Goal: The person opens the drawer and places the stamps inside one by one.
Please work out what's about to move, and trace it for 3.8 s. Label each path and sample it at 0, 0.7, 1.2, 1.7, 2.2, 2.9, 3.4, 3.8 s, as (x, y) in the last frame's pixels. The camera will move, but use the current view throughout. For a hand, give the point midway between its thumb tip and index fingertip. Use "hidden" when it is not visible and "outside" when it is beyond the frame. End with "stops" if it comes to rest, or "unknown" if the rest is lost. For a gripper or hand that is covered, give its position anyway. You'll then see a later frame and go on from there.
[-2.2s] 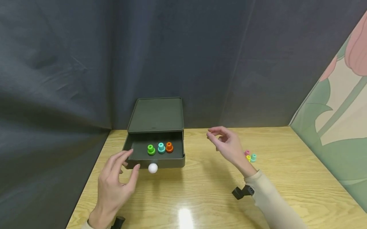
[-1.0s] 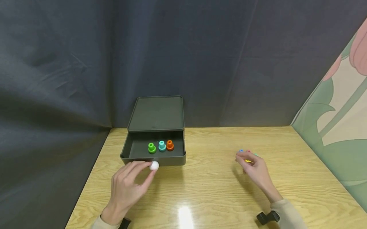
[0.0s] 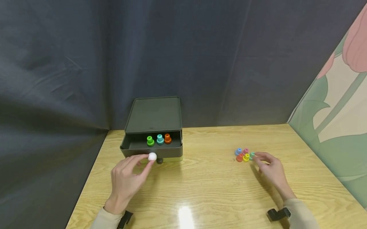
dark green drawer with white knob: (152, 149) (153, 144) (154, 141) (154, 138) stops
teal stamp: (252, 156) (252, 156) (252, 155) (253, 154) (253, 154) (254, 153) (254, 150) (251, 148)
left hand: (155, 159) (156, 153) (156, 149) (157, 145) (158, 146) (162, 153) (162, 155) (161, 159)
right hand: (258, 156) (257, 154) (257, 153) (256, 154) (256, 154) (258, 151) (258, 148) (256, 146)

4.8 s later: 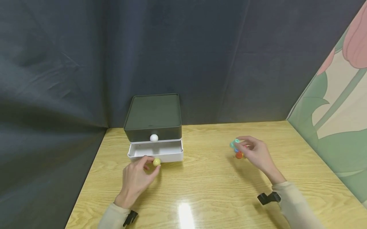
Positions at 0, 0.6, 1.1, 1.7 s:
teal stamp: (235, 143) (220, 141) (209, 141) (191, 141)
right hand: (240, 141) (226, 140) (214, 141) (196, 141)

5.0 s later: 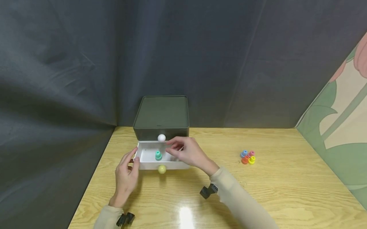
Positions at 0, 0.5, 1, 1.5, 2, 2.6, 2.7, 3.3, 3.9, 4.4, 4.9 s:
right hand: (171, 149) (179, 147) (191, 146) (203, 148) (212, 151) (222, 154) (224, 154) (237, 156) (250, 157) (258, 158) (257, 158)

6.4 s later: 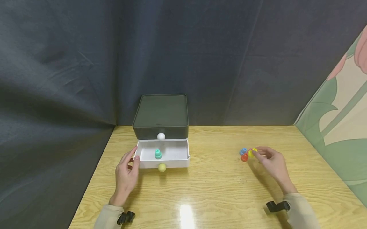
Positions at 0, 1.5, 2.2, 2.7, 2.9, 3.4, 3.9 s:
yellow stamp: (252, 153) (221, 147) (196, 146) (186, 147) (181, 145) (174, 146) (169, 151)
right hand: (258, 150) (227, 146) (202, 146) (192, 147) (188, 146) (179, 147) (174, 151)

